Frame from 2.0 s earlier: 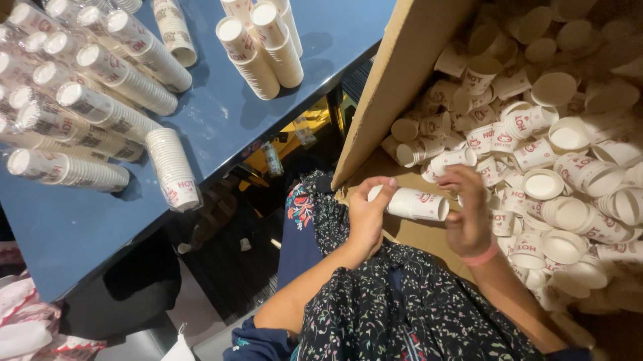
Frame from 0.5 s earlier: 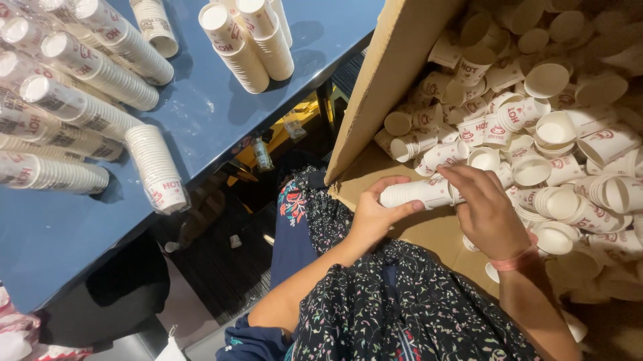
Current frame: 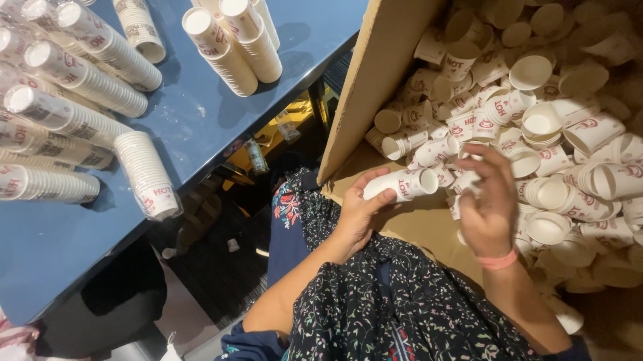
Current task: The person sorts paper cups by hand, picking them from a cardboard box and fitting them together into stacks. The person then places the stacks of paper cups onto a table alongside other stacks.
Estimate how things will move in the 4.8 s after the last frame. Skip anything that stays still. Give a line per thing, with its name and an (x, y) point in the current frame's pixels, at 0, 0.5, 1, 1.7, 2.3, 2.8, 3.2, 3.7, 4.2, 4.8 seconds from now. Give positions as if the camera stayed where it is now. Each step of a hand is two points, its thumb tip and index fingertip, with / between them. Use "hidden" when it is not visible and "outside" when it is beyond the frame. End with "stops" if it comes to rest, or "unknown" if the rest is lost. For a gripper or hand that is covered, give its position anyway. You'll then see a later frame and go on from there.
white printed paper cup: hidden (481, 156) (454, 179) hidden hidden hidden hidden hidden hidden hidden
white printed paper cup: hidden hidden (496, 144) (497, 141) (471, 179) hidden hidden hidden hidden hidden
left hand: (393, 192)/(389, 172) (392, 192)/(385, 174) (392, 193)/(384, 174) (398, 197)/(385, 176) (397, 195)/(385, 174) (397, 195)/(382, 175) (391, 192)/(379, 173) (389, 191)/(376, 173) (384, 189)/(372, 171) (381, 187)/(369, 170)
right hand: (450, 199)/(436, 169) (469, 164)/(485, 161) (442, 195)/(456, 154) (479, 178)/(468, 141) (457, 194)/(472, 155) (434, 196)/(433, 156) (428, 213)/(434, 189) (456, 201)/(466, 152) (451, 183)/(461, 150) (428, 210)/(431, 194)

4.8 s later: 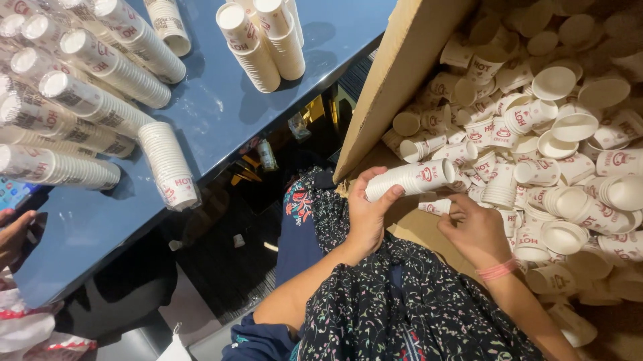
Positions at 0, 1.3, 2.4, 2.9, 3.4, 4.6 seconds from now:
tall stack of paper cups: (410, 179) (410, 181) (443, 184) (454, 183) (424, 189) (202, 72)
left hand: (398, 188)/(386, 170) (397, 188)/(385, 170) (405, 206)/(396, 174) (432, 230)/(423, 187) (429, 222)/(407, 170) (236, 96)/(176, 82)
right hand: (443, 213)/(447, 198) (434, 204)/(439, 193) (447, 197)/(489, 163) (458, 189)/(492, 153) (427, 199)/(460, 158) (353, 224)/(348, 205)

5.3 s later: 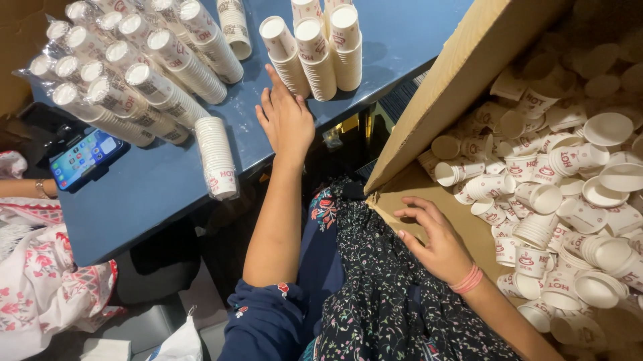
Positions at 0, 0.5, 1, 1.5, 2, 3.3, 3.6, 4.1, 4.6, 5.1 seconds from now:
tall stack of paper cups: (284, 56) (298, 43) stops
short stack of paper cups: hidden hidden hidden (449, 196) (469, 225) (477, 230) (479, 230) (457, 211) (474, 226) (471, 216)
white printed paper cup: hidden hidden hidden hidden hidden hidden hidden (530, 224) (497, 231) (525, 223)
left hand: (301, 97)/(266, 66) (307, 96)/(276, 67) (350, 144)/(310, 118) (460, 211)/(448, 172) (467, 243)/(477, 193) (462, 231)/(475, 212) (455, 236)/(475, 216) (443, 223)/(460, 199) (458, 242)/(474, 207) (458, 234)/(469, 201)
right hand: (401, 233)/(399, 214) (426, 220)/(426, 205) (450, 208)/(462, 185) (468, 234)/(466, 230) (466, 229)/(476, 207) (461, 244)/(475, 220) (468, 246)/(479, 223) (499, 230)/(518, 210) (476, 243)/(481, 217) (499, 228)/(515, 207)

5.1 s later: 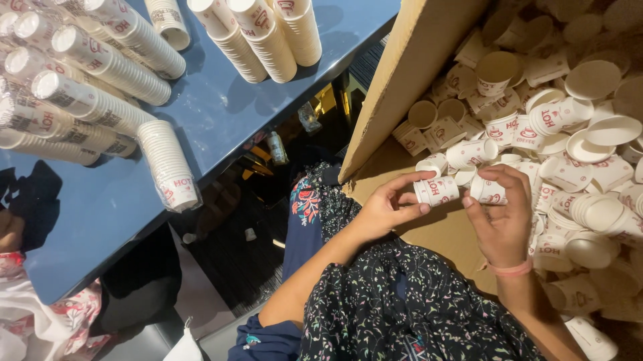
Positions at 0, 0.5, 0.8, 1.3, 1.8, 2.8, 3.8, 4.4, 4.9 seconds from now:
short stack of paper cups: (436, 191) (433, 205) (426, 205) (422, 199) (417, 208) (418, 197) (413, 199) (408, 199) (417, 200)
white printed paper cup: hidden (489, 184) (489, 184) (483, 183) (439, 186) (444, 201) (438, 203) (437, 203) hidden
left hand: (426, 211)/(433, 175) (429, 217)/(438, 173) (434, 214)/(434, 170) (429, 203)/(427, 184) (432, 210)/(433, 187) (427, 210)/(426, 183) (419, 203)/(421, 186) (412, 202)/(408, 182) (429, 208)/(419, 181)
right hand: (465, 199)/(477, 175) (440, 212)/(437, 183) (436, 224)/(434, 186) (495, 188)/(493, 174) (444, 209)/(455, 206) (430, 214)/(442, 190) (439, 212)/(447, 194) (436, 213)/(443, 194) (424, 219)/(432, 189)

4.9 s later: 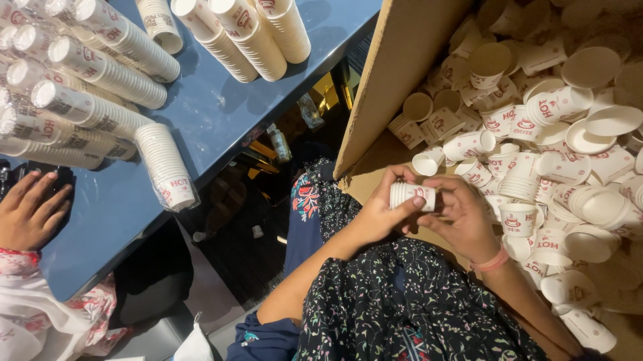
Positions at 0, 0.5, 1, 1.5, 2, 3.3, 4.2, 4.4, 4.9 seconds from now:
short stack of paper cups: (412, 197) (390, 179) (398, 184) (412, 202) (393, 185) (402, 186) (420, 207) (413, 199) (410, 194)
left hand: (424, 205)/(414, 178) (394, 176)/(386, 166) (401, 182)/(394, 171) (419, 208)/(412, 185) (399, 183)/(389, 167) (407, 182)/(398, 171) (431, 219)/(418, 192) (425, 208)/(412, 186) (421, 200)/(407, 180)
right hand: (420, 216)/(426, 185) (430, 191)/(430, 162) (430, 194)/(442, 189) (415, 225)/(421, 184) (431, 194)/(432, 173) (447, 191)/(449, 161) (434, 217)/(430, 180) (449, 188)/(452, 162) (440, 159)/(445, 147)

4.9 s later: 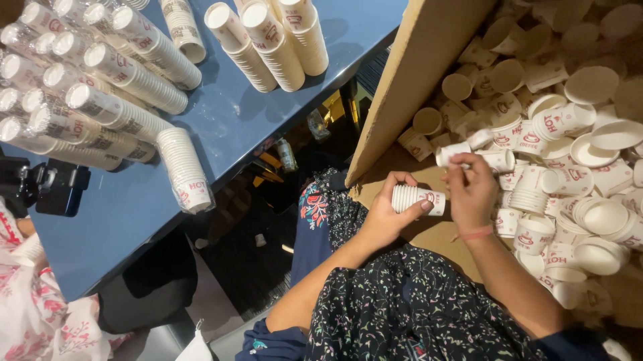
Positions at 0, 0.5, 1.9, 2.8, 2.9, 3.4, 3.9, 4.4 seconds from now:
short stack of paper cups: (418, 201) (400, 184) (429, 200) (433, 202) stops
white printed paper cup: (453, 153) (450, 190) (449, 202) hidden hidden hidden hidden hidden
left hand: (429, 207)/(415, 187) (405, 182)/(394, 171) (417, 214)/(413, 183) (423, 215)/(418, 185) (424, 216)/(418, 185) (414, 213)/(419, 185) stops
right hand: (448, 168)/(453, 156) (439, 191)/(448, 169) (426, 217)/(431, 189) (424, 216)/(426, 193) stops

